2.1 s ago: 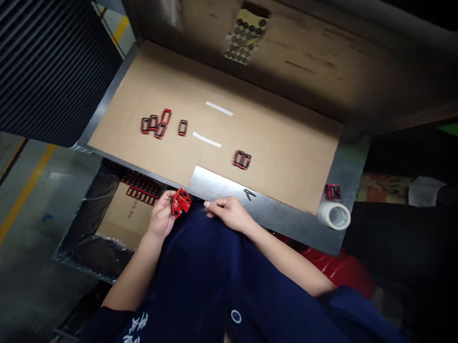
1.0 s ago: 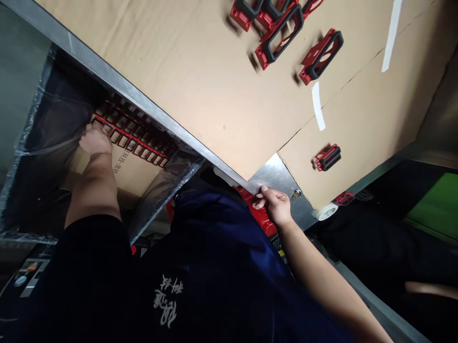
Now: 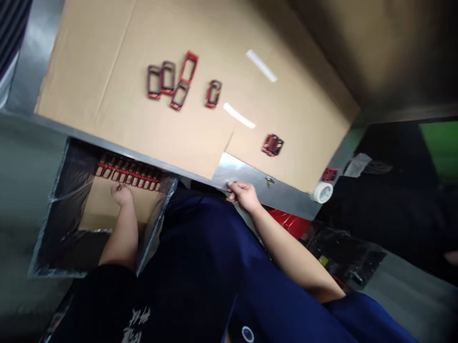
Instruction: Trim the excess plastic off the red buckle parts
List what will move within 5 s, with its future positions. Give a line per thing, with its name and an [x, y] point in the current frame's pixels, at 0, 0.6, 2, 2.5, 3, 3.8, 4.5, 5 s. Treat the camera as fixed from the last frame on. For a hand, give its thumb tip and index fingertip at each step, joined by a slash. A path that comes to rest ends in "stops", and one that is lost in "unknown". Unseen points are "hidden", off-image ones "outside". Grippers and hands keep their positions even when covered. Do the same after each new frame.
red and black buckle part: [326, 174] [326, 174] [326, 174] [326, 174] [326, 174] [326, 174] [326, 174] [332, 165]
left hand: [129, 178]/[124, 177] [248, 175]/[246, 171] unknown
right hand: [227, 182]/[229, 192] [253, 198]/[249, 196] unknown

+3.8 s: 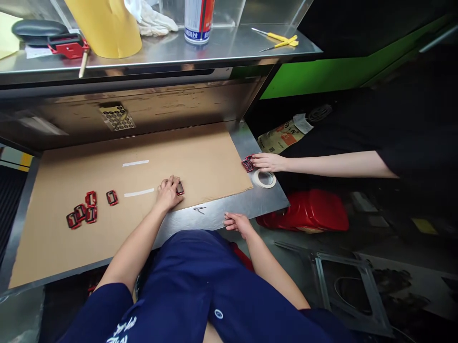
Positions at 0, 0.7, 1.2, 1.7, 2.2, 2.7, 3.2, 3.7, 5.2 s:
red and black buckle part: [249, 165] [249, 165] [250, 163] [247, 164] [182, 214] [180, 222] [183, 233] [183, 238] [184, 241]
red and black buckle part: [245, 167] [245, 167] [246, 165] [242, 165] [176, 228] [171, 237] [167, 253] [169, 262] [166, 255]
left hand: [182, 196]/[179, 179] [175, 202]/[170, 193] [166, 216]/[168, 215] [170, 215]/[170, 214] [179, 208]/[178, 210] [173, 218]/[170, 218] [173, 226]/[174, 226] [175, 237]/[184, 228] [178, 250]/[179, 237]
right hand: [225, 214]/[224, 217] [225, 212]/[226, 213] [242, 167]/[246, 163] [239, 169]/[243, 167] [183, 233]/[180, 217] [180, 237]/[177, 212] [184, 252]/[178, 212] [180, 260]/[173, 218] [185, 251]/[184, 248]

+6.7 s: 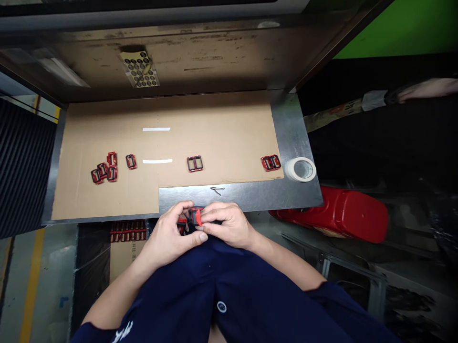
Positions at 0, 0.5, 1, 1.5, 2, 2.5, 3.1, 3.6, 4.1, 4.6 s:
red and black buckle part: [195, 219] [195, 216] [196, 218] [198, 222] [197, 221] [197, 220] [201, 225] [203, 228] [205, 222] [198, 215]
left hand: [205, 232]/[194, 205] [202, 228]/[191, 197] [197, 230]/[193, 198] [192, 229]/[196, 201] [192, 232]/[194, 200] [192, 228]/[180, 200] [192, 228]/[180, 211] [201, 240]/[185, 202] [206, 240]/[187, 194] [199, 230]/[183, 192]
right hand: [198, 225]/[195, 225] [199, 221]/[195, 221] [201, 219]/[195, 215] [203, 220]/[196, 220] [206, 220]/[199, 217] [199, 232]/[195, 212] [205, 237]/[196, 224] [208, 229]/[196, 213] [211, 219]/[198, 213] [212, 213]/[198, 208]

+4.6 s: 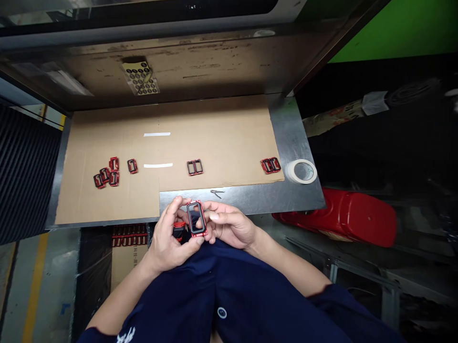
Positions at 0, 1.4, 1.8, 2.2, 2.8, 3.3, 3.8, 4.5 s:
red and black buckle part: [196, 218] [192, 227] [187, 225] [188, 221] [201, 230] [202, 230] [202, 230] [199, 231]
red and black buckle part: [179, 231] [178, 230] [174, 228] [176, 225] [183, 227] [190, 228] hidden hidden
small metal clippers: [217, 193] [217, 193] [218, 194] [218, 194] [217, 235] [219, 238] [217, 237] [216, 236]
left hand: [198, 233]/[181, 195] [200, 246]/[188, 206] [196, 243]/[178, 203] [197, 236]/[182, 200] [202, 243]/[200, 206] [203, 243]/[201, 208] [204, 243]/[200, 207] [204, 248]/[195, 207]
right hand: [210, 215]/[197, 211] [202, 223]/[200, 220] [210, 200]/[209, 194] [216, 198]/[218, 192] [220, 242]/[215, 234] [216, 249]/[215, 247] [215, 249]/[213, 245] [215, 245]/[211, 245]

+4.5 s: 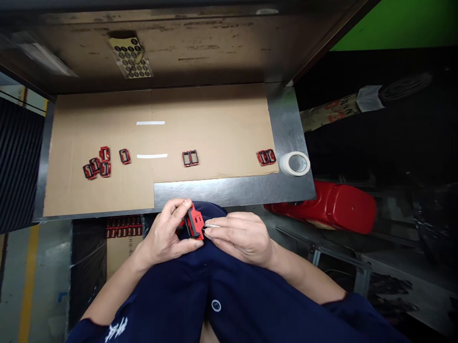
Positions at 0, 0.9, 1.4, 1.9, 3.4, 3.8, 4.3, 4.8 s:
red and black buckle part: [194, 222] [181, 224] [189, 228] [192, 232] [192, 228] [192, 229] [194, 228] [196, 229]
red and black buckle part: hidden [167, 226] hidden hidden [176, 232] stops
small metal clippers: [211, 227] [208, 188] stops
left hand: [199, 239]/[191, 198] [190, 238]/[168, 209] [194, 236]/[183, 222] [196, 239]/[187, 221] [197, 237]/[189, 215] [198, 237]/[190, 210] stops
right hand: [210, 235]/[206, 236] [206, 202]/[204, 199] [193, 221]/[189, 223] [197, 227]/[190, 226] [195, 221]/[199, 228] [197, 216]/[189, 216] [194, 214]/[191, 218] [199, 217]/[193, 219]

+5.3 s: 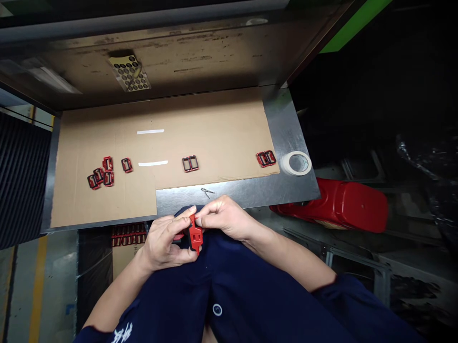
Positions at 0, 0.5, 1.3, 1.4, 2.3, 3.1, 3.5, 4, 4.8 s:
left hand: [197, 241]/[193, 217] [198, 245]/[191, 218] [197, 247]/[193, 219] [197, 247]/[193, 219] [197, 245]/[195, 217] [196, 243]/[196, 214] [197, 244]/[195, 215] [198, 247]/[187, 213] [197, 251]/[187, 219]
right hand: [196, 222]/[195, 225] [200, 225]/[193, 226] [202, 227]/[193, 227] [203, 228]/[194, 226] [200, 226]/[195, 227] [202, 225]/[197, 225] [198, 223]/[199, 225] [202, 210]/[199, 193] [197, 212]/[196, 215]

